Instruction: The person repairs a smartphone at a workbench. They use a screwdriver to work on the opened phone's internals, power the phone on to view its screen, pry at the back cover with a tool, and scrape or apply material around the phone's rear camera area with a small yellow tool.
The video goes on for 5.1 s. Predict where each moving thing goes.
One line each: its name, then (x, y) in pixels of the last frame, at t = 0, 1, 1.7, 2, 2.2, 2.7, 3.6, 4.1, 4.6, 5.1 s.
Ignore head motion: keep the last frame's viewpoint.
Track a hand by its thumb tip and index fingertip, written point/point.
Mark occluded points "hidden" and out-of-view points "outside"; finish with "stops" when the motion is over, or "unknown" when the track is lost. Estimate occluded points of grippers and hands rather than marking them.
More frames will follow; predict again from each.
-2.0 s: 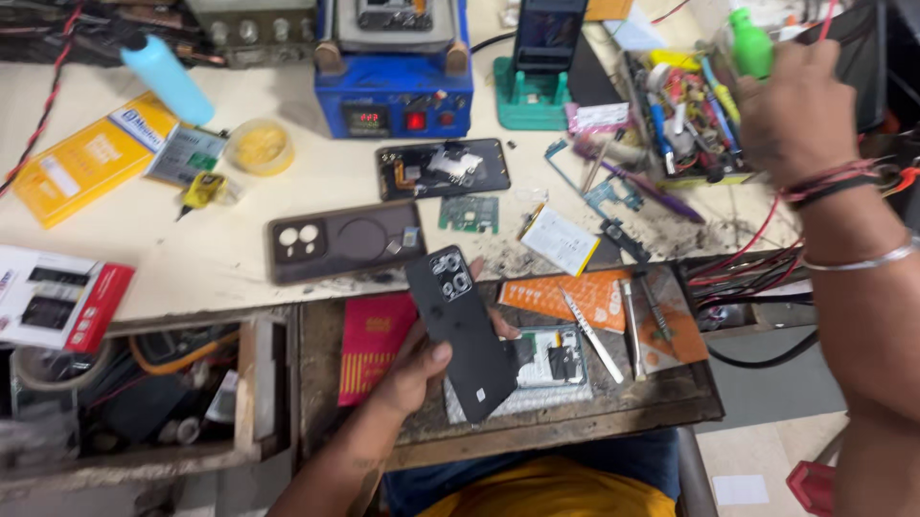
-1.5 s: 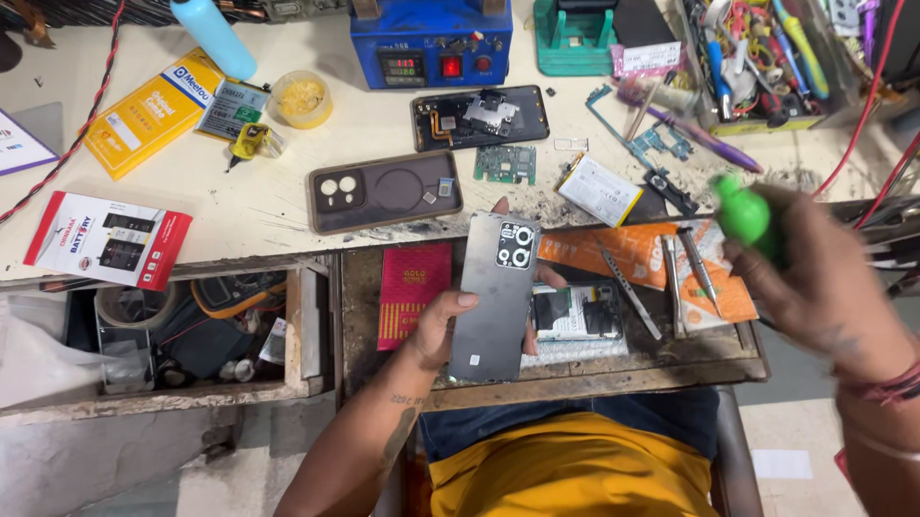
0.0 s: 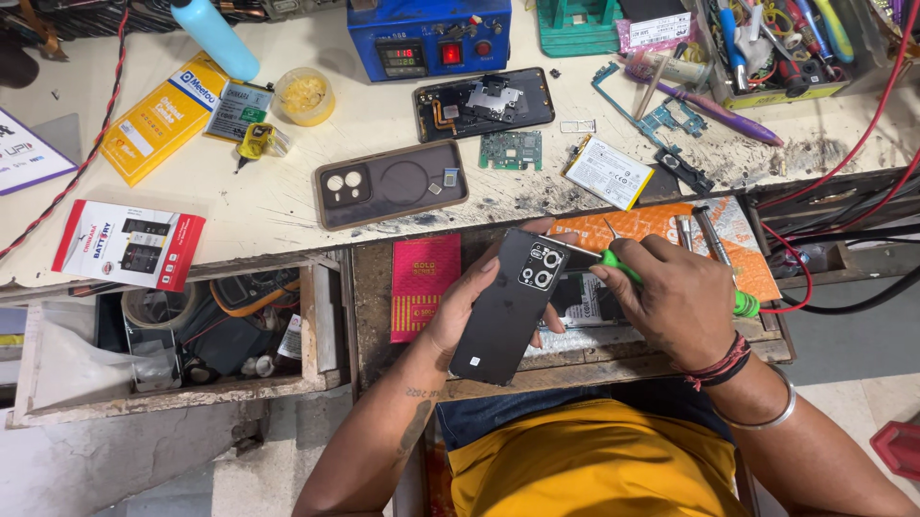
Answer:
green corded rotary tool with metal tip: (635, 270) (627, 273) (623, 271) (622, 270) (624, 271) (618, 274) (618, 279) (642, 288) stops
right hand: (593, 272)/(613, 255) (589, 275)/(611, 261) (584, 273)/(606, 259) (585, 273)/(604, 259) (584, 273)/(605, 257) (579, 277)/(601, 259) (580, 277)/(601, 266) (605, 286)/(623, 278) stops

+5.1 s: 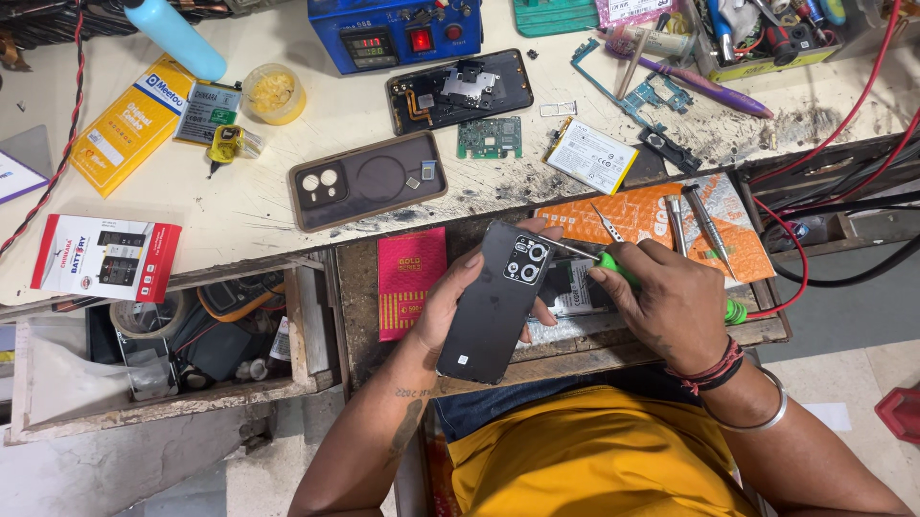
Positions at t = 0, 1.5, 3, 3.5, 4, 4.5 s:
black phone back cover: (494, 303) (489, 300) (516, 281) (520, 282) stops
left hand: (476, 253)/(537, 222) (464, 249)/(523, 209) (514, 261)/(499, 210) (516, 263)/(501, 213) (519, 265)/(506, 216) (524, 270)/(511, 220)

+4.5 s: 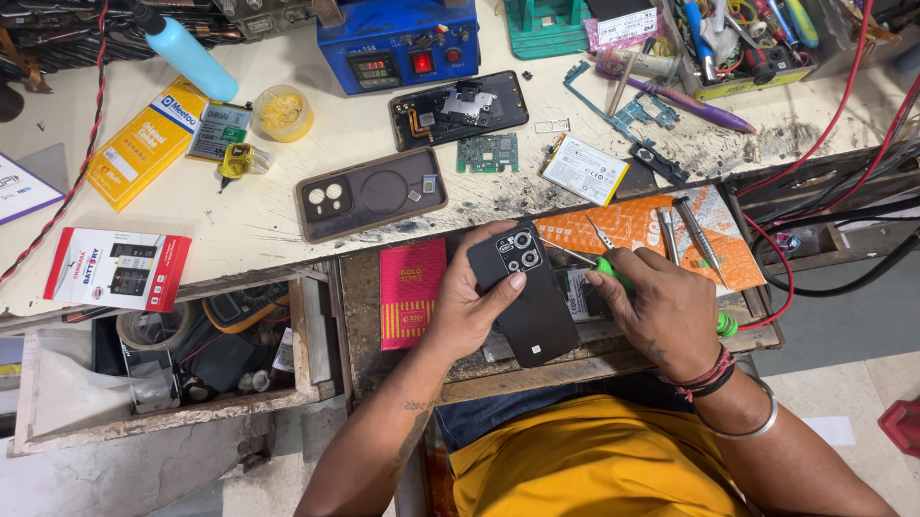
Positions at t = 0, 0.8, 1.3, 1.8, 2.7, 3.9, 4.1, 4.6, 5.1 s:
black phone back cover: (523, 293) (526, 295) (526, 296) (519, 291) (513, 284) (503, 276) (501, 274) (482, 260) (472, 256)
green corded rotary tool with metal tip: (627, 277) (627, 271) (627, 271) (625, 280) (624, 286) (629, 289) (628, 291) (640, 305) (643, 308)
left hand: (522, 278)/(509, 229) (526, 277)/(516, 230) (526, 278)/(516, 227) (517, 272)/(502, 222) (508, 266)/(490, 213) (495, 255)/(474, 203) (491, 253)/(468, 204) (466, 243)/(436, 194) (456, 241)/(423, 195)
right hand: (590, 276)/(609, 270) (589, 268)/(609, 262) (589, 266)/(608, 260) (588, 279)/(607, 272) (586, 286)/(612, 281) (591, 296)/(610, 281) (591, 298)/(609, 281) (603, 308)/(619, 291) (607, 313)/(622, 295)

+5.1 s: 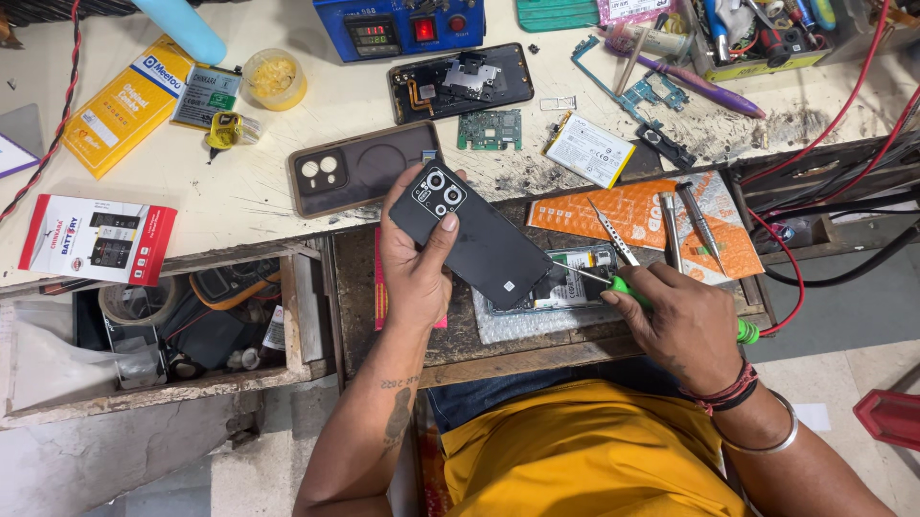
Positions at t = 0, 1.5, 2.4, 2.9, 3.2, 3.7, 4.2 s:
black phone back cover: (470, 236) (469, 234) (472, 233) (505, 234) (571, 237) (571, 301) (538, 277)
green corded rotary tool with metal tip: (643, 293) (643, 294) (643, 290) (639, 281) (688, 244) (671, 245) (661, 267)
left hand: (455, 219)/(421, 170) (452, 217)/(419, 169) (456, 218)/(420, 167) (477, 224)/(474, 189) (515, 253)/(540, 224) (570, 275)/(624, 246) (528, 241)/(563, 184)
right hand: (605, 297)/(622, 279) (606, 297)/(623, 281) (608, 292)/(625, 276) (597, 296)/(619, 268) (624, 254)/(648, 235) (623, 264)/(635, 222) (627, 264)/(639, 242)

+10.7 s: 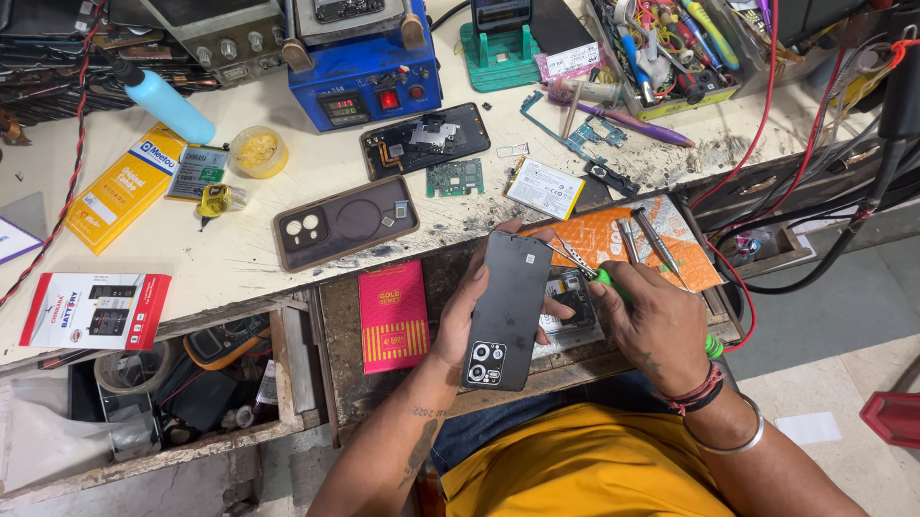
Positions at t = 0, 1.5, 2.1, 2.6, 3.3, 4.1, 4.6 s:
black phone back cover: (506, 310) (506, 314) (504, 315) (501, 312) (499, 311) (514, 319) (520, 297)
left hand: (483, 264)/(517, 218) (480, 266)/(517, 220) (477, 262)/(514, 220) (474, 261)/(513, 219) (470, 261)/(507, 217) (494, 270)/(522, 227) (502, 258)/(514, 231)
right hand: (592, 287)/(603, 272) (596, 285)/(607, 271) (600, 290)/(611, 276) (598, 292)/(609, 278) (592, 308)/(602, 289) (603, 295)/(614, 279) (606, 300)/(617, 281)

